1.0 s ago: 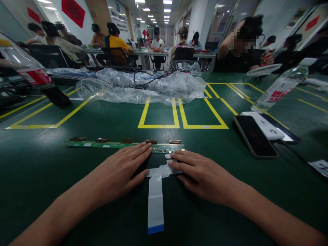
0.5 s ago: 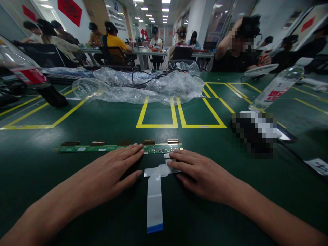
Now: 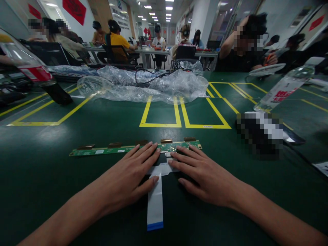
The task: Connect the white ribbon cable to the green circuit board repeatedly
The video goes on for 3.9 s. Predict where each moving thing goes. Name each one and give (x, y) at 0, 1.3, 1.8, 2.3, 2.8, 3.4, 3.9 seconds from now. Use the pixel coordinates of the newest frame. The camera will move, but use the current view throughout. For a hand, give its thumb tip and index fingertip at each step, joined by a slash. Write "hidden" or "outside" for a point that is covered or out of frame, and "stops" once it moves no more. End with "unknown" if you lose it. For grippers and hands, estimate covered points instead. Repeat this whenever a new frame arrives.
white ribbon cable with blue tip: (156, 188) (152, 200) (153, 198) (151, 195) stops
long green circuit board: (137, 148) (142, 154) stops
left hand: (157, 179)/(162, 151) (164, 187)/(171, 157) (161, 184)/(169, 159) (158, 180)/(168, 162) (157, 183)/(168, 162) (157, 179)/(168, 161) (158, 175)/(167, 160)
right hand: (182, 182)/(168, 164) (183, 182)/(170, 161) (185, 178)/(171, 162) (186, 178)/(172, 162) (186, 172)/(173, 162) (186, 173)/(173, 161) (186, 175)/(174, 163)

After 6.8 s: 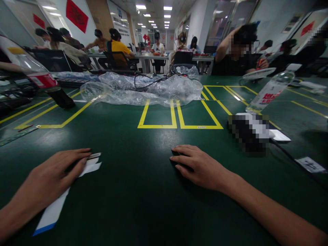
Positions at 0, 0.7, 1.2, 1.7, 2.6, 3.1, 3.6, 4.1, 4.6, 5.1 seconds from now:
white ribbon cable with blue tip: (63, 192) (148, 190) (163, 190) (161, 190) (160, 189) (160, 190) (162, 190) (158, 191) (153, 188) (152, 188)
long green circuit board: (8, 140) (8, 140) (8, 140) (8, 140) (8, 140) (47, 144) (66, 147) (77, 148) (127, 148) (132, 152)
left hand: (93, 162)/(95, 155) (163, 160)/(164, 160) (160, 167)/(165, 163) (160, 167)/(165, 162) unknown
right hand: (179, 167)/(170, 159) (175, 175)/(164, 161) (175, 173)/(164, 162) (175, 173)/(166, 165) (178, 177)/(165, 164) (177, 175)/(165, 164) (175, 178)/(165, 161) (173, 185)/(164, 162) (170, 184)/(163, 158) (170, 184)/(163, 158)

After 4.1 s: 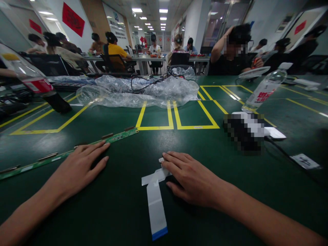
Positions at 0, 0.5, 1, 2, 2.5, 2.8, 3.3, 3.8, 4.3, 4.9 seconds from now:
white ribbon cable with blue tip: (154, 193) (148, 190) (148, 191) (150, 190) (149, 194) (146, 194) (147, 193) (147, 192) (146, 193) (141, 190)
long green circuit board: (72, 152) (123, 150) (128, 154) (128, 155) (129, 157) (130, 157) (134, 155) stops
left hand: (108, 157)/(109, 144) (149, 163)/(153, 148) (155, 174)/(160, 152) (154, 181)/(157, 154) (156, 182)/(161, 155) (157, 181)/(162, 154) (150, 182)/(159, 159) (147, 183)/(160, 162) (147, 184)/(162, 166) (147, 184)/(161, 166)
right hand: (169, 186)/(160, 164) (166, 186)/(159, 160) (166, 185)/(159, 159) (167, 188)/(159, 158) (165, 189)/(157, 159) (165, 188)/(157, 158) (167, 185)/(159, 158) (166, 187)/(159, 160) (168, 186)/(161, 157) (174, 174)/(163, 161)

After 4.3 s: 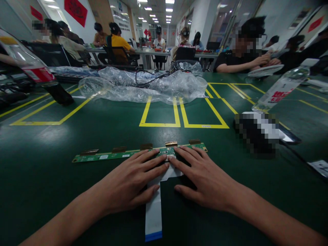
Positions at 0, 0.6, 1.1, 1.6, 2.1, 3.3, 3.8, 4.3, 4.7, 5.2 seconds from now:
left hand: (155, 185)/(170, 166) (155, 185)/(170, 167) (156, 188)/(169, 166) (156, 182)/(167, 162) (156, 178)/(166, 160) (154, 180)/(166, 161) (154, 180)/(166, 161) (154, 178)/(167, 161) stops
right hand: (177, 189)/(169, 157) (184, 175)/(172, 161) (184, 174)/(172, 160) (183, 177)/(172, 161) (182, 180)/(172, 160) (181, 178)/(171, 158) (182, 180)/(172, 160) (182, 180)/(171, 159) (184, 176)/(172, 160) (183, 177)/(173, 159)

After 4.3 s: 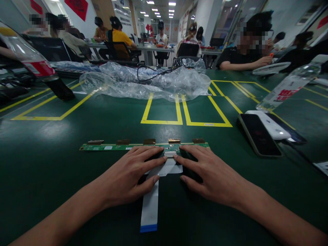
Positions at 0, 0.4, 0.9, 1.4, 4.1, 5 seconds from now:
white ribbon cable with blue tip: (152, 190) (151, 189) (150, 189) (152, 190) hidden (140, 178)
long green circuit board: (145, 147) (145, 147) (145, 147) (145, 147) (8, 124) (8, 124)
right hand: (184, 178)/(173, 157) (186, 174)/(174, 158) (185, 176)/(175, 157) (185, 174)/(175, 155) (182, 150)/(187, 157) (166, 180)/(155, 159)

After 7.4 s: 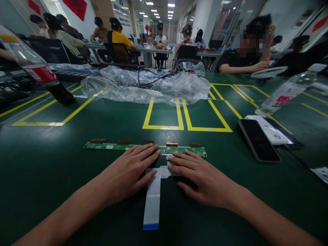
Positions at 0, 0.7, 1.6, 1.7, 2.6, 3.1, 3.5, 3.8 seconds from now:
left hand: (156, 172)/(162, 152) (153, 178)/(158, 151) (157, 177)/(160, 151) (158, 176)/(162, 152) (161, 180)/(170, 157) (160, 175)/(169, 160) stops
right hand: (182, 185)/(167, 170) (182, 184)/(169, 168) (180, 185)/(166, 168) (180, 185)/(166, 168) (188, 169)/(175, 159) stops

